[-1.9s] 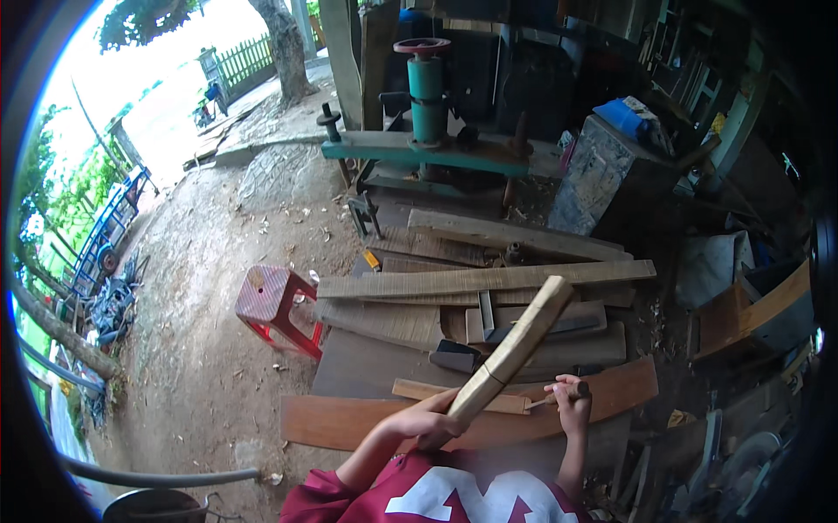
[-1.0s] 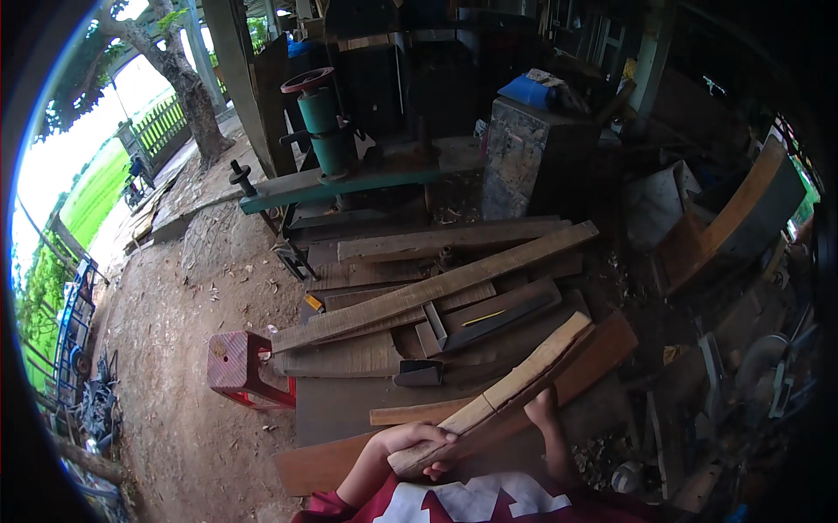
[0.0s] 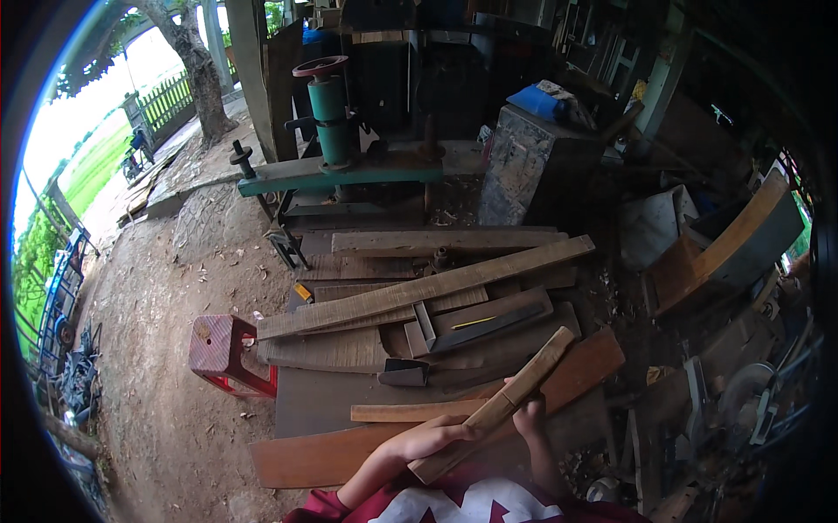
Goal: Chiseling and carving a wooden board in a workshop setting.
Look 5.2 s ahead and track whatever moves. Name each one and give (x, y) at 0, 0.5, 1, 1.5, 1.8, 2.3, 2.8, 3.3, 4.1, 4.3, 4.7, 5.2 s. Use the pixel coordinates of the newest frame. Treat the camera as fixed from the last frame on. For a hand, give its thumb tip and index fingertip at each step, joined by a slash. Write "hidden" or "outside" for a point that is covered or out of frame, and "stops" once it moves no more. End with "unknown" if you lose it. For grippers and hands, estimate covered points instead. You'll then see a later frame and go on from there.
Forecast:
thick pale wooden stick: (501, 405) (517, 419) (523, 417) (502, 388) (507, 403) (497, 412) (495, 409) (484, 418) (493, 401) (466, 407) (515, 403) (509, 419)
wooden-handled chisel: hidden (516, 394) (513, 397) (528, 405) (532, 410) (533, 409) (529, 407) (523, 405) (514, 400) (511, 399) hidden hidden
left hand: (478, 432)/(483, 433) (484, 442)/(489, 450) (483, 452)/(492, 436) (463, 442)/(486, 413) (480, 442)/(490, 400) (456, 448)/(485, 413) (456, 441)/(487, 399) (433, 452)/(474, 403) (404, 453)/(457, 402) (443, 456)/(456, 402) (435, 475)/(467, 415) (450, 475)/(462, 414)
right hand: (512, 393)/(511, 385) (500, 391)/(504, 379) (496, 393)/(499, 394) (508, 402)/(514, 408) (510, 404)/(513, 410) (509, 402)/(512, 402) (505, 405)/(509, 408) (501, 407)/(505, 406) (510, 394)/(513, 401) (494, 399)/(497, 400) (492, 408)/(498, 403) (496, 402)/(500, 403)

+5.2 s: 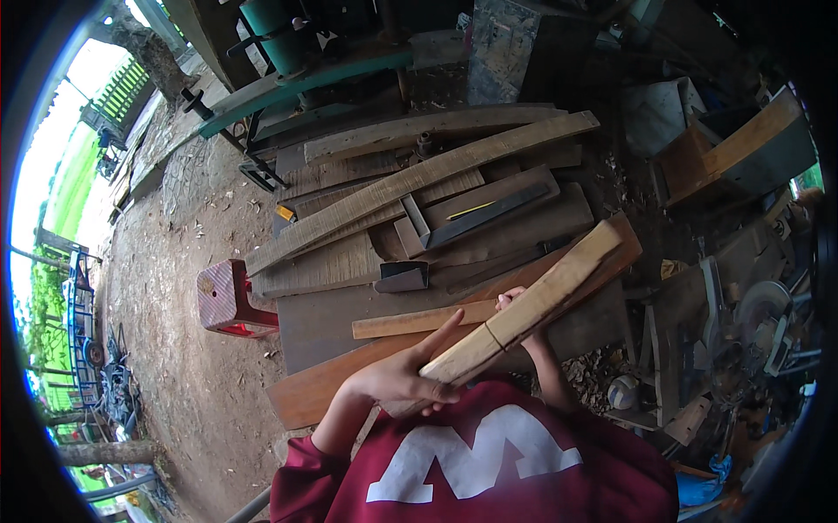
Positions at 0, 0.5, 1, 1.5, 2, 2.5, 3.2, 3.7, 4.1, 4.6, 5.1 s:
thick pale wooden stick: (513, 324) (498, 311) (511, 317) (525, 309) (517, 315) (522, 327) (488, 310) (437, 332) (430, 331) stops
wooden-handled chisel: hidden hidden hidden hidden hidden (506, 300) (524, 290) (524, 292) (526, 311) (533, 347) (469, 322)
left hand: (452, 399)/(460, 322) (445, 394)/(458, 371) (462, 387)/(475, 358) (473, 390)/(482, 372) (461, 402)/(473, 369) (457, 440)/(480, 401) (463, 394)/(470, 367) (419, 385)/(403, 368) (408, 381)/(405, 371) (406, 382)/(411, 373) (406, 379)/(408, 378)
right hand: (503, 299)/(508, 300) (507, 296)/(512, 294) (502, 294)/(505, 297) (502, 297)/(507, 301) (494, 306)/(500, 306) (494, 303)/(499, 308) (497, 299)/(504, 304) (503, 292)/(504, 296) (507, 313)/(511, 314) (514, 363)/(519, 340) (456, 318)/(467, 317)

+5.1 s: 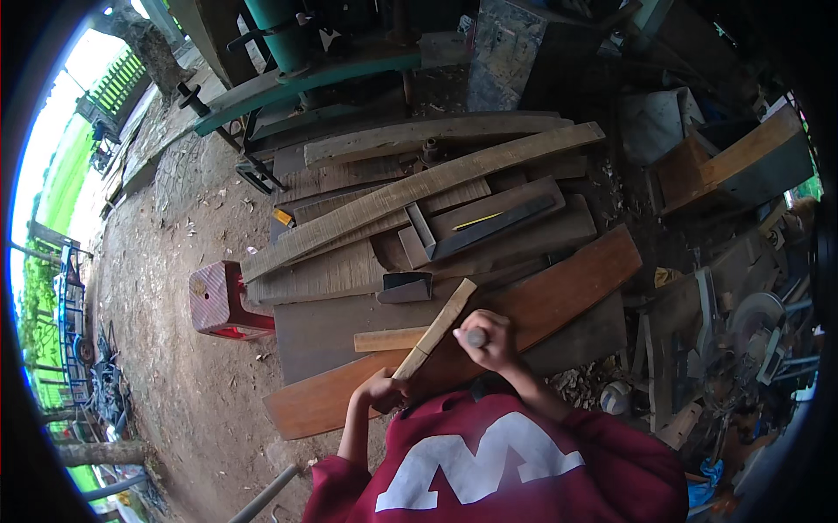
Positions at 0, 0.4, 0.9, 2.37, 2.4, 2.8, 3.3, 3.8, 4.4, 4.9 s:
thick pale wooden stick: (428, 343) (434, 331) (433, 326) (435, 324) (434, 324) (426, 344) (426, 340) (425, 344) (424, 340) (423, 337)
wooden-handled chisel: (474, 337) (416, 358) (414, 347) (415, 341) (414, 343) (500, 336) (552, 319) (536, 327) (527, 324) (531, 295)
right hand: (460, 334)/(472, 332) (420, 357)/(424, 350) (409, 352)/(410, 342) (405, 350)/(405, 338) (405, 351)/(404, 337) (477, 335)/(490, 335) (610, 309)/(586, 318) (581, 314)/(567, 324) (529, 318)/(525, 326) (566, 265)/(558, 281)

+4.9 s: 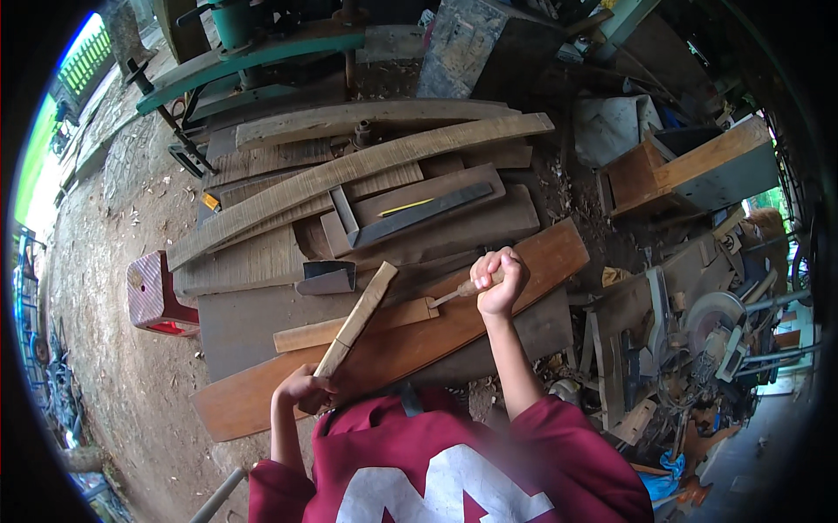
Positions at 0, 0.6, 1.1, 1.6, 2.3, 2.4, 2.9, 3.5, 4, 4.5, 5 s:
thick pale wooden stick: (351, 331) (352, 329) (335, 323) (289, 324) (247, 298) (246, 304) stops
wooden-handled chisel: (467, 288) (460, 310) (459, 278) (485, 253) (460, 234) (468, 228) stops
short light-brown wooden strip: (344, 328) (344, 328) (344, 328) (344, 328) (344, 328) (344, 328) (354, 305) (359, 312) (391, 331) (397, 357) (384, 367)
black-handled saw blade: (443, 264) (443, 264) (443, 264) (443, 264) (450, 263) (451, 263) (454, 263) (477, 265) (549, 288) (541, 292) (522, 300)
curled sandpaper sheet: (326, 277) (326, 277) (326, 277) (326, 277) (296, 262) (297, 272) (325, 290) (316, 300) stops
left hand: (333, 390)/(333, 384) (334, 390)/(334, 386) (331, 385)/(328, 373) (295, 384)/(280, 371) (253, 343)/(229, 326) (253, 337)/(231, 322) (345, 314)/(333, 296) (381, 311)/(378, 292) (368, 339)/(373, 317) (387, 348)/(373, 320) (380, 351)/(355, 321)
right hand: (506, 255)/(497, 273) (469, 296)/(465, 304) (495, 222)/(483, 244) (539, 207)/(524, 228) (441, 237)/(452, 217) (465, 216)/(476, 203) (498, 253)/(493, 242) (503, 257)/(504, 248) (551, 318)/(546, 321) (517, 320)/(510, 316) (483, 352)/(488, 347)

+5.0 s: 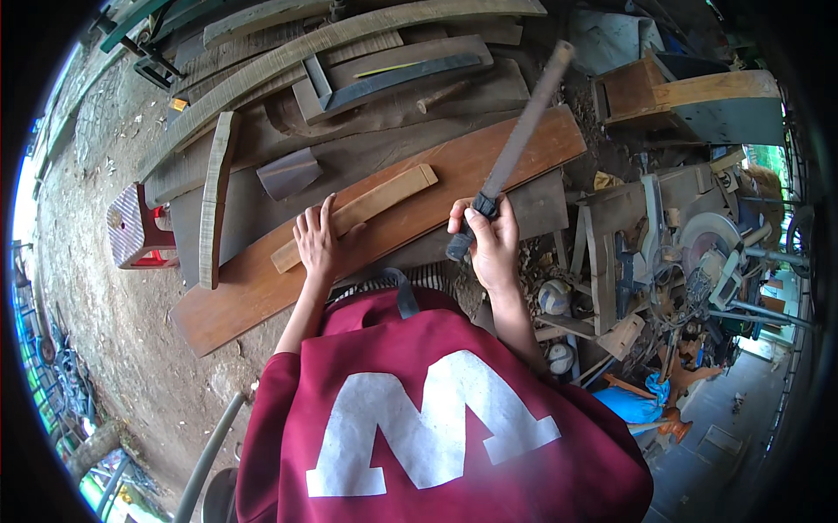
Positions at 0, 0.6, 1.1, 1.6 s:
short light-brown wooden strip: (355, 213) (381, 218) (469, 221) (475, 220)
black-handled saw blade: (512, 149) (459, 195) (469, 195) (474, 205)
left hand: (359, 227)/(330, 195) (391, 244)/(371, 227) (376, 207)/(348, 196) (367, 192)/(333, 183)
right hand: (470, 209)/(476, 204) (469, 234)/(462, 249) (475, 229)/(477, 242) (477, 236)/(480, 248)

